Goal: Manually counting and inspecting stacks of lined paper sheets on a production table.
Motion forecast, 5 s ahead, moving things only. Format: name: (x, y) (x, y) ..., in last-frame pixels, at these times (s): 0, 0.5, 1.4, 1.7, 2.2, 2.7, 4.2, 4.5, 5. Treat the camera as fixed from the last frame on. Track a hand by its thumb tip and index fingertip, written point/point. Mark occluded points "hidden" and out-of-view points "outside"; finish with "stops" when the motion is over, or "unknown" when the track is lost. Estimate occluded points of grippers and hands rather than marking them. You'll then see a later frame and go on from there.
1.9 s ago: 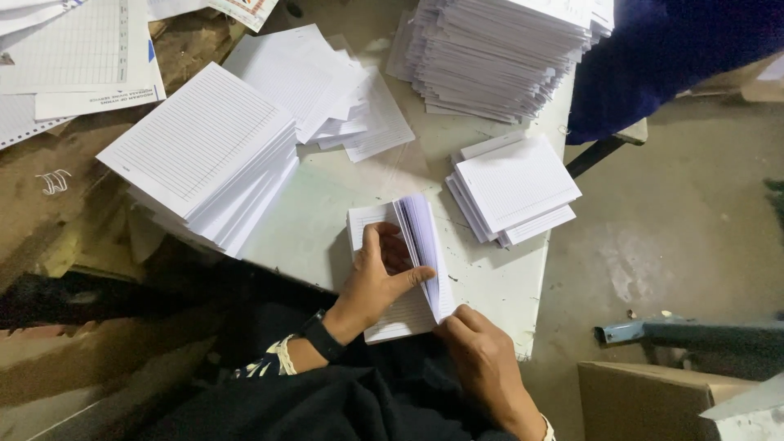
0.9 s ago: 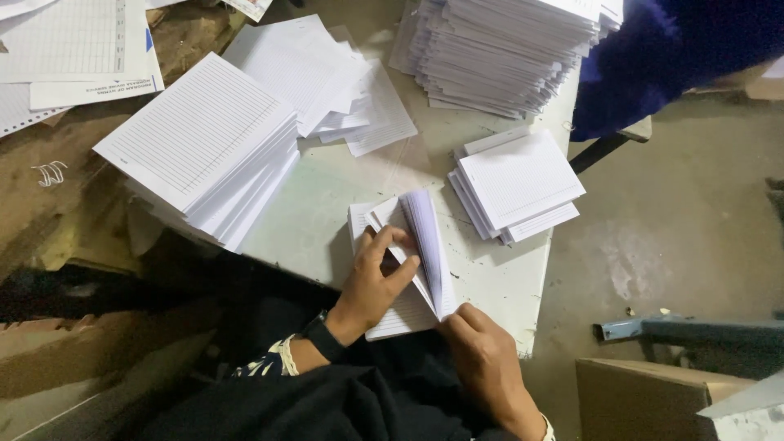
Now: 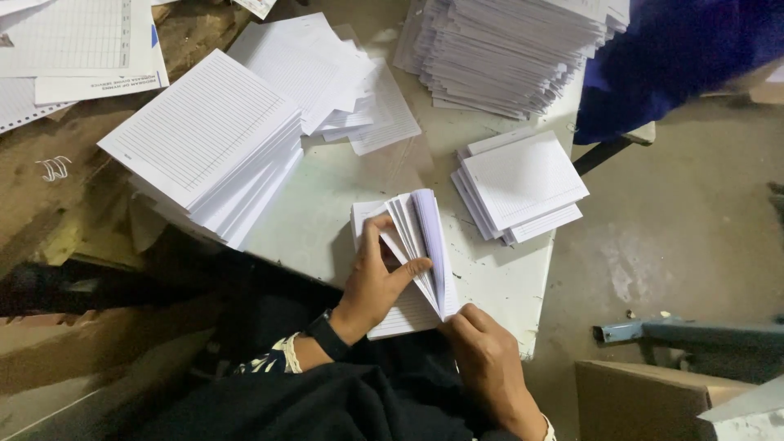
left hand: (428, 261)/(396, 225) (434, 266)/(406, 242) (415, 255)/(406, 239) (430, 262)/(404, 240) (427, 263)/(402, 237) (417, 255)/(406, 239) (426, 262)/(404, 235) (425, 262)/(402, 236) (405, 256)/(402, 227)

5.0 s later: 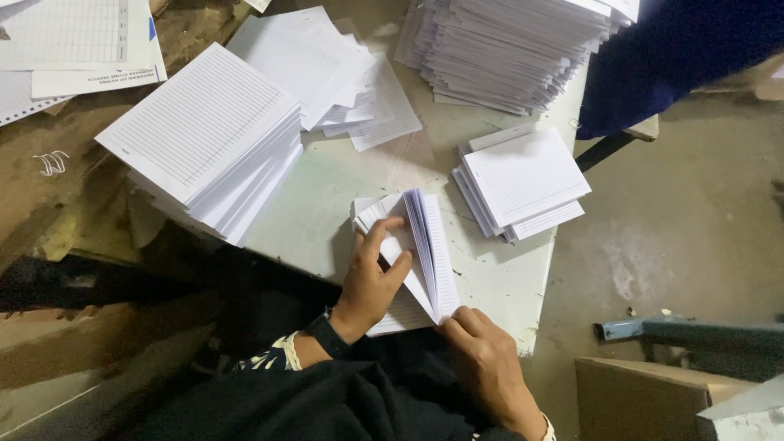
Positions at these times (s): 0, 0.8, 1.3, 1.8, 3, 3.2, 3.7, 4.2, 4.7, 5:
left hand: (406, 253)/(404, 224) (427, 257)/(403, 233) (405, 251)/(404, 229) (426, 257)/(404, 233) (427, 258)/(405, 235) (426, 257)/(404, 235) (422, 253)/(400, 227) (433, 262)/(404, 240) (429, 258)/(403, 241) (427, 256)/(404, 239)

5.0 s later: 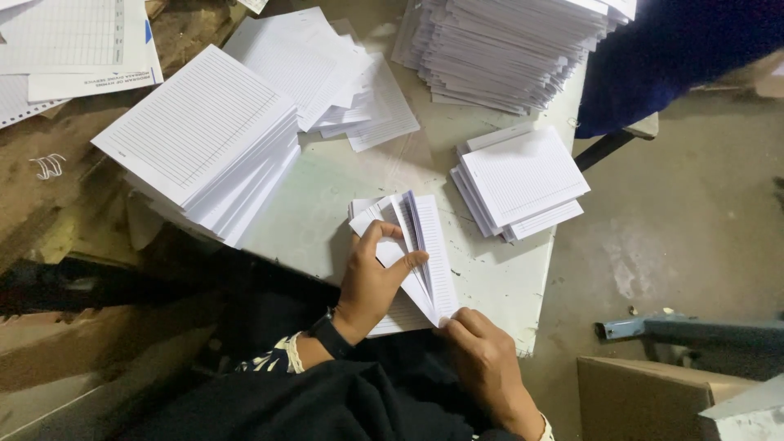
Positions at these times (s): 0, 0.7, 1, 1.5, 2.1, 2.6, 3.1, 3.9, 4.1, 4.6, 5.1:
left hand: (425, 256)/(402, 240) (420, 252)/(401, 240) (416, 251)/(402, 239) (409, 248)/(401, 252) (396, 249)/(402, 224) (406, 252)/(412, 246) (409, 254)/(419, 248) (399, 253)/(415, 249) (406, 252)/(415, 249) (411, 251)/(410, 252) (431, 269)/(407, 257)
right hand: (447, 328)/(445, 330) (446, 328)/(445, 331) (443, 328)/(448, 332) (440, 329)/(449, 331) (451, 321)/(462, 323) (453, 307)/(463, 330) (436, 321)/(454, 333) (444, 321)/(464, 334) (438, 324)/(451, 336) stops

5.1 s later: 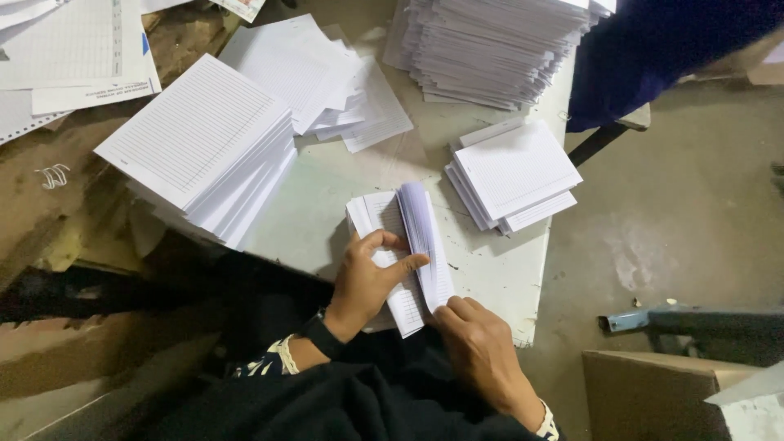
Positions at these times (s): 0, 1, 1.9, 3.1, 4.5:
left hand: (426, 261)/(402, 250) (422, 259)/(399, 249) (426, 257)/(405, 247) (400, 255)/(384, 208) (417, 252)/(397, 236)

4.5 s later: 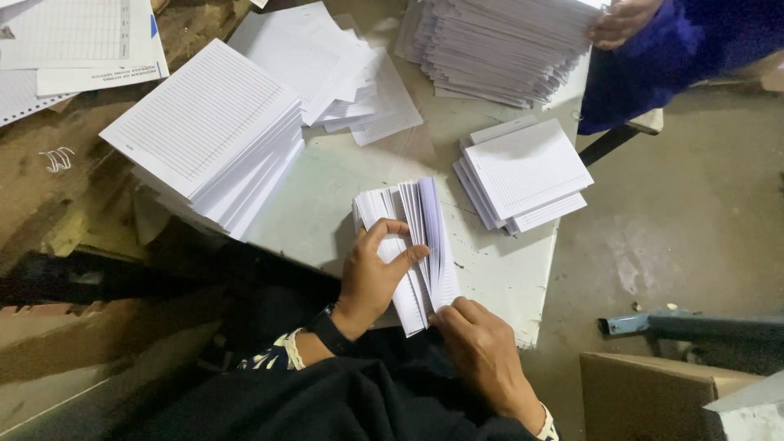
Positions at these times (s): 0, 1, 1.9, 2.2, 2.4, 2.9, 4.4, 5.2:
left hand: (426, 250)/(406, 233) (431, 252)/(412, 231) (421, 247)/(407, 235) (412, 248)/(404, 253) (400, 249)/(389, 232) (429, 252)/(413, 235) (427, 250)/(411, 240) (403, 248)/(391, 236)
right hand: (437, 319)/(444, 328) (436, 320)/(440, 323) (438, 319)/(443, 329) (438, 314)/(452, 327) (442, 312)/(458, 323) (437, 321)/(438, 325) (436, 323)/(437, 327) (437, 312)/(464, 325)

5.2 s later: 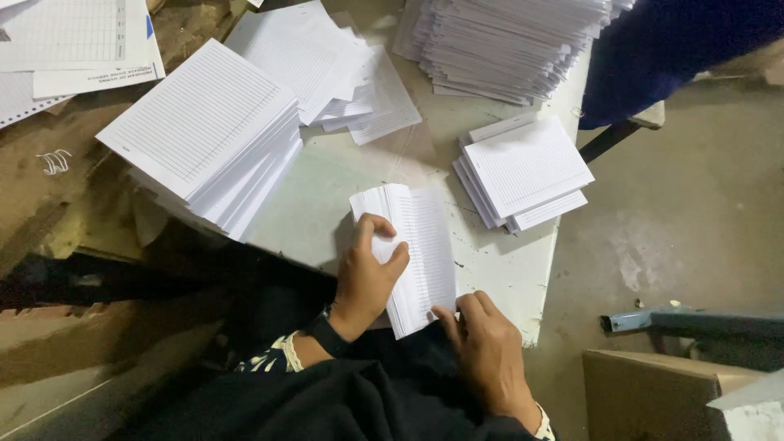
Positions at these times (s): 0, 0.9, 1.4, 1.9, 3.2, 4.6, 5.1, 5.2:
left hand: (401, 247)/(389, 235) (424, 248)/(409, 240) (408, 245)/(400, 246) (406, 245)/(409, 236) (397, 244)/(396, 220) (400, 244)/(410, 230) (424, 247)/(410, 235) (421, 246)/(408, 237)
right hand: (436, 311)/(463, 324) (433, 319)/(435, 324) (434, 315)/(445, 323) (430, 319)/(436, 328) (443, 312)/(454, 323) (434, 323)/(431, 323) stops

